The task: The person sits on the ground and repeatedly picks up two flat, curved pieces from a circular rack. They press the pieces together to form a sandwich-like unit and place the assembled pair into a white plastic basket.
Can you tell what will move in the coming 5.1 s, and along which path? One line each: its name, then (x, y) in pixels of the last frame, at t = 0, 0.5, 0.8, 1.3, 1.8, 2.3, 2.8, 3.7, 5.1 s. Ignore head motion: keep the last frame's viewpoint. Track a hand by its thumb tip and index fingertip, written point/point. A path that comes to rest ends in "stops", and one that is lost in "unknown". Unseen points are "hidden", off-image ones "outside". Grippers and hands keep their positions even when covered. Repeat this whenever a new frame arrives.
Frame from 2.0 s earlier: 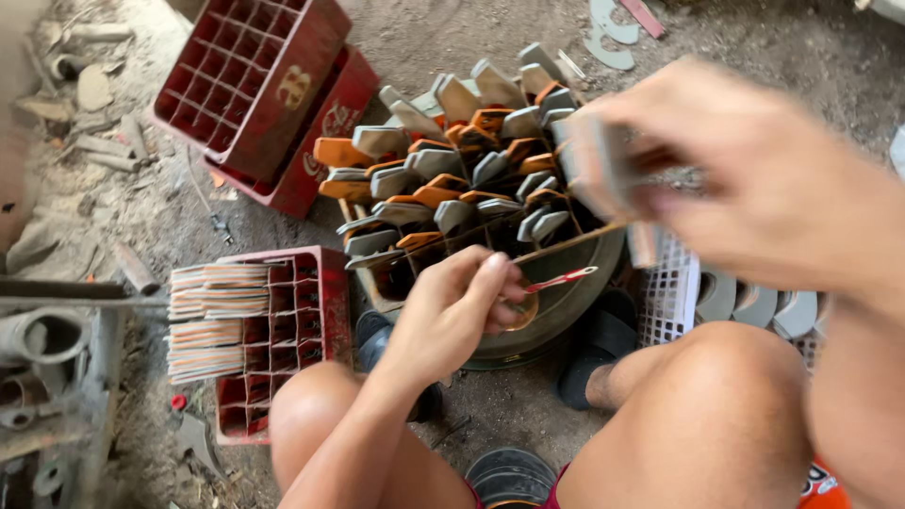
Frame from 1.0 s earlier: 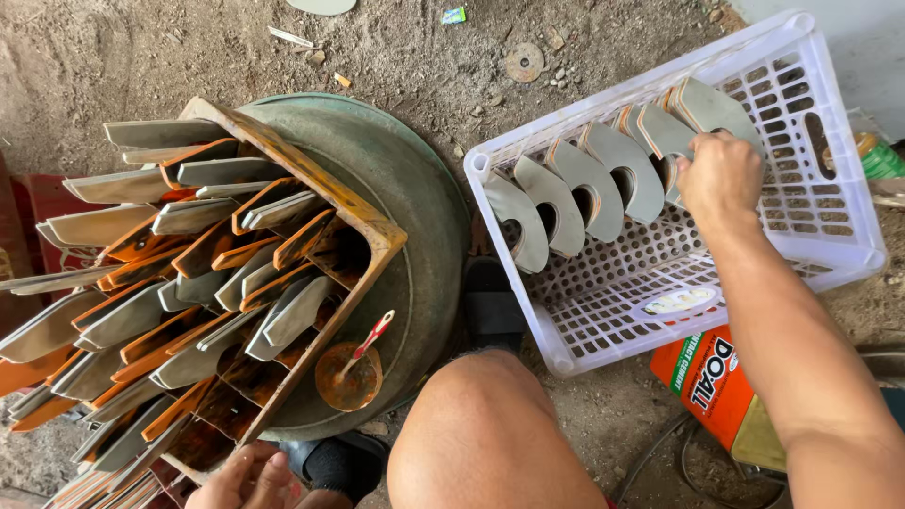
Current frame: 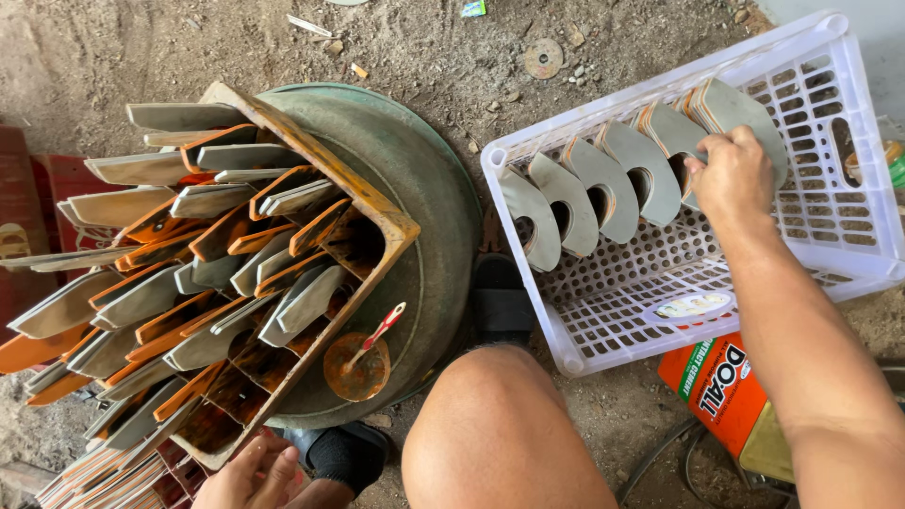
orange curved piece: hidden hidden hidden hidden hidden hidden outside (83, 490) outside
gray curved piece: (287, 308) (287, 308) (287, 308) (287, 308) (302, 312) (223, 361) (144, 506) (113, 446) outside
left hand: (294, 449)/(287, 448) (289, 472)/(282, 458) (274, 478)/(291, 446) (235, 489)/(231, 453) (220, 503)/(224, 486) (242, 490)/(240, 480) outside/(142, 480) outside/(98, 464) outside/(98, 488)
right hand: (690, 163)/(702, 152) (627, 75)/(630, 70) (279, 222)/(264, 210) (266, 365)/(249, 329) (295, 323)/(289, 314) (208, 375)/(186, 383) outside outside outside

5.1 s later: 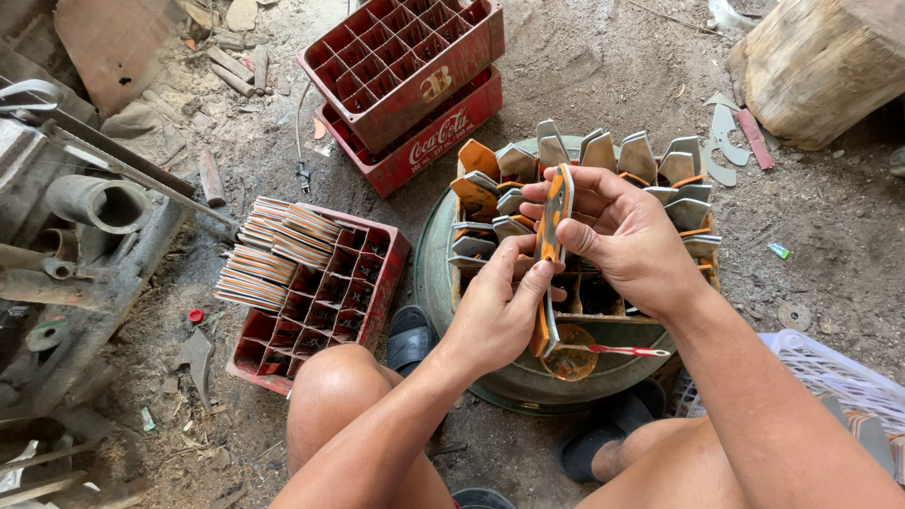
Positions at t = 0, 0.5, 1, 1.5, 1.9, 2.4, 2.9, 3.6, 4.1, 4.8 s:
orange curved piece: (549, 257) (547, 267) (548, 279) (570, 283) (564, 274) (575, 271) (559, 273) (591, 266) (624, 282) (673, 307)
gray curved piece: (559, 257) (554, 267) (554, 279) (576, 283) (574, 274) (583, 271) (565, 273) (601, 262) (681, 282) (679, 304)
gray curved piece: (645, 304) (645, 304) (645, 304) (645, 304) (645, 304) (645, 304) (645, 304) (645, 304) (645, 304) (611, 314)
left hand: (548, 264)/(551, 244) (557, 275)/(563, 255) (560, 279)/(563, 270) (569, 294)/(586, 303) (567, 295)/(574, 283) (553, 275)/(581, 288) (538, 267)/(569, 319) (566, 263)/(581, 318) (570, 303)/(558, 311) (598, 323)/(599, 301)
right hand: (562, 231)/(549, 176) (551, 234)/(549, 179) (551, 289)/(550, 177) (571, 276)/(580, 170) (570, 243)/(548, 213) (582, 221)/(559, 202) (558, 236)/(549, 215) (602, 188)/(582, 225) (673, 305)/(662, 279) (628, 274)/(633, 254)

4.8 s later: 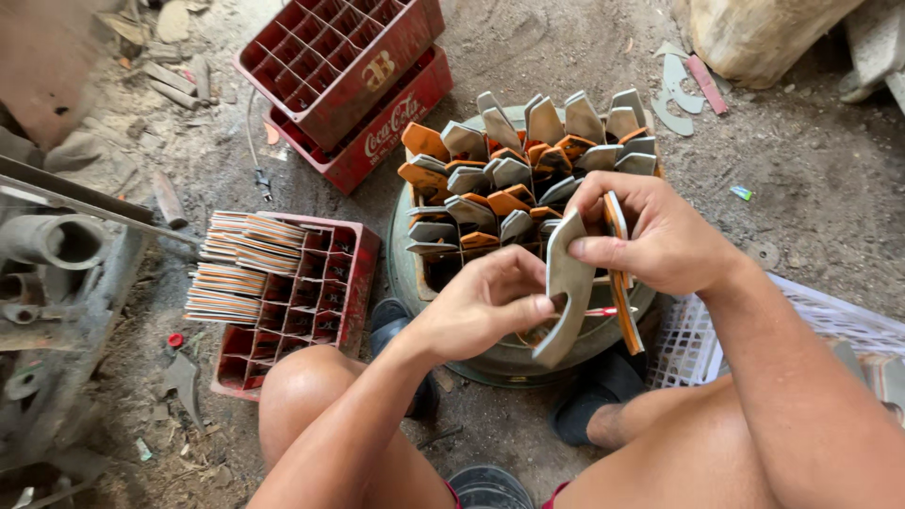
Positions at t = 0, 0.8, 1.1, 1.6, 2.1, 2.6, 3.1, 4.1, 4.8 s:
orange curved piece: (621, 276) (546, 256) (539, 258) (533, 254) (522, 251) (541, 246) (539, 249) (548, 257) (565, 279)
gray curved piece: (626, 271) (552, 255) (544, 257) (537, 254) (526, 251) (546, 246) (543, 248) (552, 257) (569, 279)
gray curved piece: (566, 290) (525, 249) (534, 250) (534, 253) (523, 247) (537, 242) (535, 248) (543, 254) (561, 278)
left hand: (552, 300)/(552, 279) (531, 259)/(517, 249) (536, 265)/(524, 255) (537, 265)/(524, 254) (522, 260)/(512, 245) (540, 283)/(538, 263) (542, 284)/(537, 273) (550, 292)/(544, 275) (535, 278)/(560, 338)
right hand: (575, 248)/(578, 228) (549, 173)/(543, 147) (539, 171)/(529, 148) (531, 174)/(530, 147) (512, 257)/(525, 130) (535, 220)/(517, 152) (528, 200)/(516, 182) (522, 196)/(515, 183) (604, 129)/(568, 224)

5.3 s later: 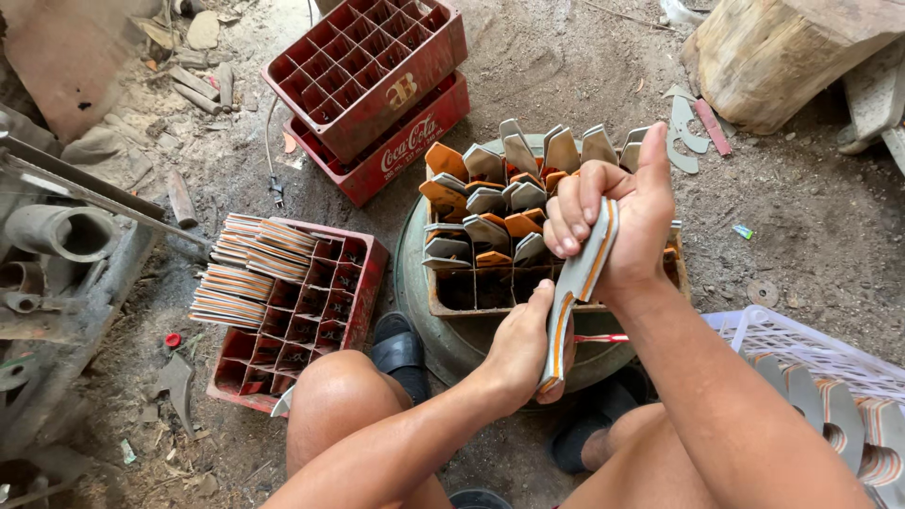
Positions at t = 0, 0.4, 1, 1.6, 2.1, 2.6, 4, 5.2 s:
orange curved piece: (581, 290) (572, 292) (588, 278) (618, 229) (872, 466) (827, 467) hidden hidden
gray curved piece: (587, 290) (576, 292) (592, 278) (618, 229) (876, 465) (833, 467) hidden hidden
gray curved piece: (573, 287) (566, 292) (582, 278) (613, 231) (868, 466) (824, 466) hidden hidden
left hand: (544, 280)/(565, 339) (559, 288)/(573, 343) (569, 279)/(585, 337) (538, 315)/(542, 324) (519, 387)/(499, 377) (474, 383)/(454, 372) (517, 359)/(493, 343) (466, 382)/(449, 365)
right hand: (668, 135)/(602, 217) (619, 127)/(586, 215) (640, 95)/(599, 197) (678, 270)/(673, 215) (880, 488)/outside (829, 487)/(863, 488) (718, 258)/(721, 246) (444, 287)/(443, 266)

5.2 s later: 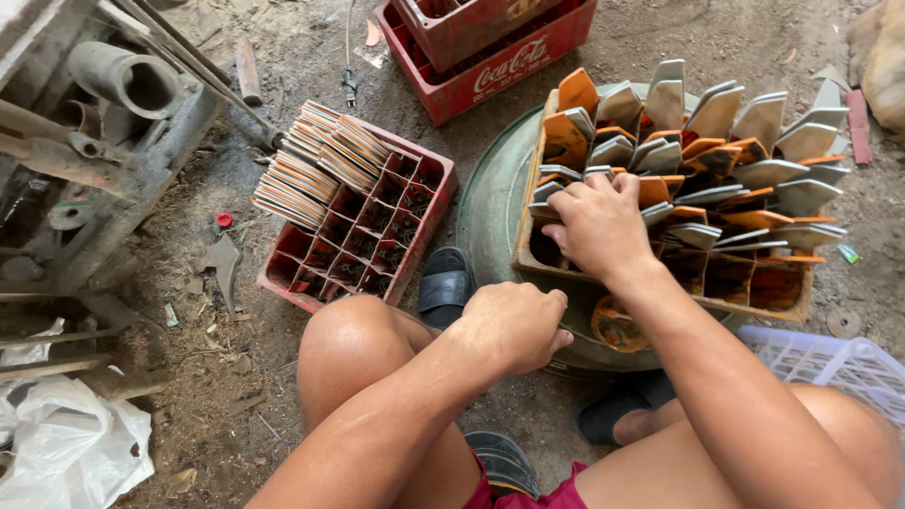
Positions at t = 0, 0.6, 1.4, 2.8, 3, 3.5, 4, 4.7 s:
orange curved piece: hidden hidden hidden (684, 233) (683, 234) (693, 250) (685, 251) (685, 223)
gray curved piece: hidden hidden hidden (707, 228) (699, 233) (702, 251) (694, 252) (694, 228)
left hand: (568, 340)/(545, 317) (562, 345)/(538, 321) (569, 349)/(545, 322) (663, 278)/(653, 248) (664, 268)/(657, 243) (676, 283)/(671, 264) (678, 274)/(677, 264) (663, 261)/(659, 256)
right hand: (549, 232)/(555, 209) (556, 195)/(555, 185) (570, 198)/(549, 194) (721, 205)/(702, 137) (737, 188)/(714, 119) (680, 246)/(759, 111) (682, 257)/(743, 114) (732, 176)/(708, 134)

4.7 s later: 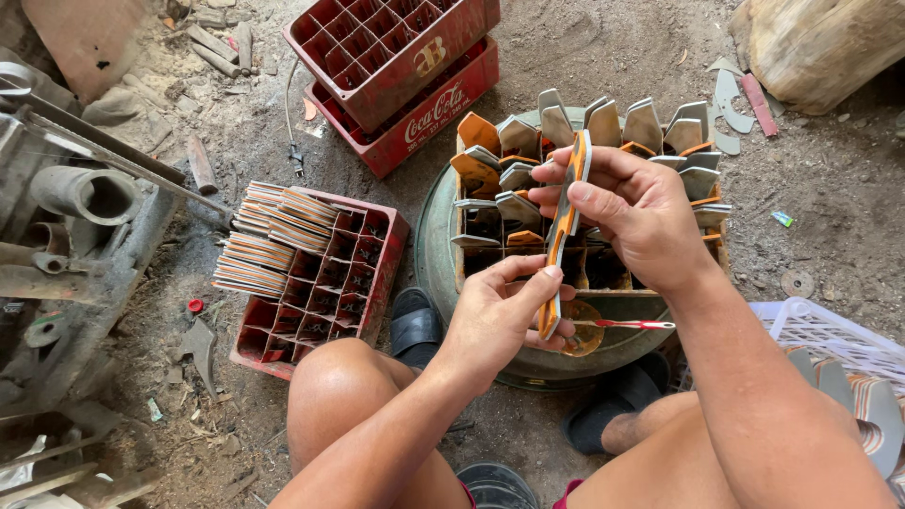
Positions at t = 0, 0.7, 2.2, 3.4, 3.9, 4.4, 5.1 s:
orange curved piece: (563, 233) (573, 253) (570, 214) (605, 217) (604, 208) (595, 208) (483, 238)
gray curved piece: (571, 236) (582, 250) (581, 214) (610, 217) (612, 204) (602, 204) (507, 245)
left hand: (553, 270)/(560, 265) (541, 248)/(571, 303) (509, 219)/(531, 232) (442, 238)/(458, 229) (440, 255)/(451, 251) (470, 221)/(469, 227) (471, 224)/(468, 251)
right hand: (579, 189)/(559, 157) (621, 169)/(562, 163) (569, 193)/(555, 149) (581, 210)/(589, 147) (581, 214)/(589, 148) (572, 215)/(578, 151) (486, 280)/(486, 218)

